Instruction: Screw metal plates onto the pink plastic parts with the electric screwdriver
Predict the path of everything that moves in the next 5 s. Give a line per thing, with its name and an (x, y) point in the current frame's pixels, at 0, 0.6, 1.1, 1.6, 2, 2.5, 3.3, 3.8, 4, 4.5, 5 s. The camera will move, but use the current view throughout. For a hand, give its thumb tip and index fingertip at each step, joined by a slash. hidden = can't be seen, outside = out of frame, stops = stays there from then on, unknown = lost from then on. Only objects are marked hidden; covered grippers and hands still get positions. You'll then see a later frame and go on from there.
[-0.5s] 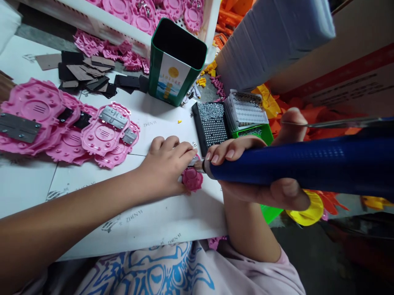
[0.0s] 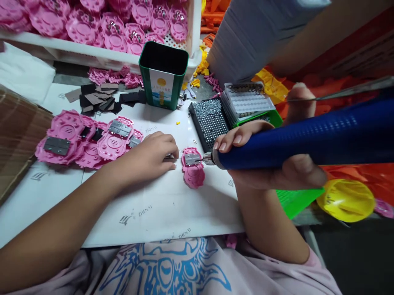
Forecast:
blue electric screwdriver: (302, 142) outside hidden hidden hidden (386, 131) (308, 140) (314, 140) (311, 141) (303, 139) (377, 131)
left hand: (174, 162)/(176, 162) (179, 166)/(177, 169) (204, 166)/(189, 155) (208, 166)/(196, 163) (208, 166)/(197, 164) (192, 187)/(194, 152) (195, 188)/(196, 157) (195, 188)/(196, 156) (195, 188)/(196, 157) (196, 188)/(195, 154) (196, 187)/(191, 145)
right hand: (299, 160)/(301, 91) (317, 154)/(266, 143) unknown

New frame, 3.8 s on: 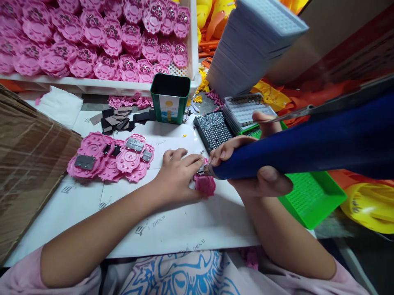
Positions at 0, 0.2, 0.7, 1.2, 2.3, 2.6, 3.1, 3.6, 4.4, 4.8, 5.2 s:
blue electric screwdriver: (302, 147) (300, 149) (292, 147) (358, 137) (380, 108) (376, 109) (355, 119) (390, 111) outside outside outside
pink plastic part with gray plate: (205, 179) (205, 179) (205, 181) (201, 179) (109, 166) stops
left hand: (206, 197)/(204, 165) (206, 197)/(204, 166) (207, 197)/(203, 163) (208, 195)/(199, 155) (131, 148)/(132, 116) (143, 71)/(139, 61) (176, 73)/(175, 67) (178, 47)/(178, 45) (172, 201)/(179, 189) (149, 151)/(154, 151) (143, 120)/(139, 112)
right hand: (261, 172)/(256, 123) (255, 172)/(246, 142) (239, 175)/(233, 138) (310, 152)/(312, 123) (303, 144)/(279, 104) (306, 139)/(278, 106) (289, 140)/(261, 129) (334, 139)/(277, 131) (345, 144)/(286, 136) (341, 143)/(289, 127) (341, 139)/(286, 135)

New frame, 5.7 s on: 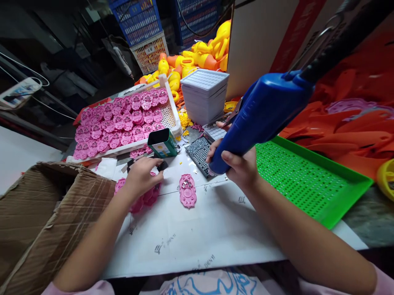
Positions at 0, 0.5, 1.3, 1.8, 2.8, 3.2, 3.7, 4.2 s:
blue electric screwdriver: (259, 119) (257, 119) (260, 116) (262, 113) (241, 134) (230, 140) (237, 140) (259, 120)
pink plastic part: (187, 191) (187, 191) (187, 191) (188, 191) (197, 201) (197, 201) (196, 204) (203, 208)
small black metal plate: (162, 166) (185, 178) (184, 182) (187, 182) (193, 191) (193, 190) (193, 193) (199, 196)
left hand: (161, 171)/(163, 164) (180, 181)/(181, 165) (184, 185)/(179, 179) (185, 182)/(184, 180) (192, 193)/(195, 195) (191, 192)/(194, 198) (191, 196)/(196, 198) (197, 198)/(202, 200)
right hand: (221, 152)/(217, 147) (219, 153)/(217, 149) (219, 153)/(217, 154) (217, 152)/(215, 148) (215, 152)/(216, 130) (214, 152)/(218, 133) (228, 135)/(230, 127) (244, 126)/(242, 130)

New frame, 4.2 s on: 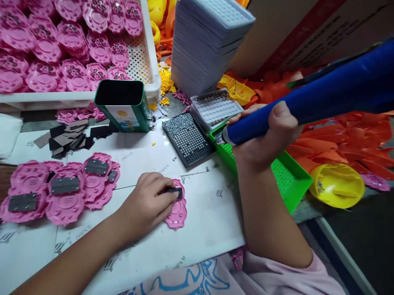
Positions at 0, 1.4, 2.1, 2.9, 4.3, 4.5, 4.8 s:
blue electric screwdriver: (308, 102) (219, 167) (217, 173) (186, 198) (288, 103) (283, 105) (285, 109)
pink plastic part: (176, 205) (171, 196) (173, 196) (173, 196) (178, 183) (176, 185) (175, 185)
small black metal plate: (174, 193) (167, 185) (170, 186) (169, 185) (178, 184) stops
left hand: (171, 196)/(178, 197) (167, 190)/(170, 190) (169, 188)/(168, 195) (169, 189)/(167, 196) (167, 206)/(184, 191) (172, 202)/(181, 188) (173, 195)/(179, 185)
right hand: (275, 108)/(263, 114) (243, 189)/(227, 132) (224, 200)/(200, 175) (192, 229)/(179, 188) (264, 106)/(245, 113) (259, 110)/(251, 101) (275, 108)/(261, 99)

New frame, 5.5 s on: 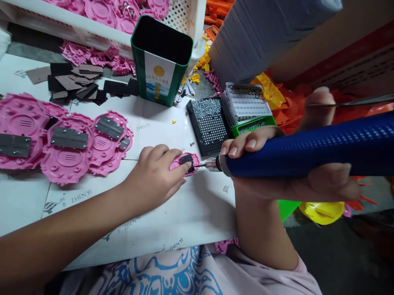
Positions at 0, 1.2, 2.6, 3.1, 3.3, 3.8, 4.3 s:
blue electric screwdriver: (308, 153) (333, 158) (386, 111) (353, 154) (332, 154) (328, 153) (333, 154)
left hand: (182, 175)/(187, 165) (183, 175)/(187, 168) (183, 179)/(191, 172) stops
right hand: (347, 162)/(323, 101) (326, 183)/(309, 117) (352, 109)/(327, 97) (335, 169)/(312, 139) (322, 170)/(304, 150) (321, 169)/(338, 111) (298, 174)/(305, 119)

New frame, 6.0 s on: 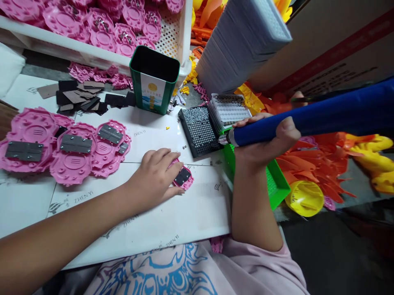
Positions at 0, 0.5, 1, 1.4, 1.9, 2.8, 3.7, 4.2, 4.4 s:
blue electric screwdriver: hidden (289, 143) (263, 147) (255, 152) (303, 152) (332, 131) (354, 120) (333, 120) (314, 120)
pink plastic part: (180, 176) (180, 176) (181, 177) (181, 177) (180, 178) (6, 189) (9, 201) hidden hidden
small black metal plate: (182, 177) (182, 177) (183, 177) (183, 177) (181, 179) (26, 179) (20, 198) hidden hidden
left hand: (182, 187)/(180, 166) (181, 189)/(179, 168) (182, 189)/(180, 169) (181, 187)/(180, 169) (181, 191)/(181, 171) (52, 184)/(33, 155) (31, 204)/(18, 177) (25, 64)/(50, 79) (149, 3)/(140, 11)

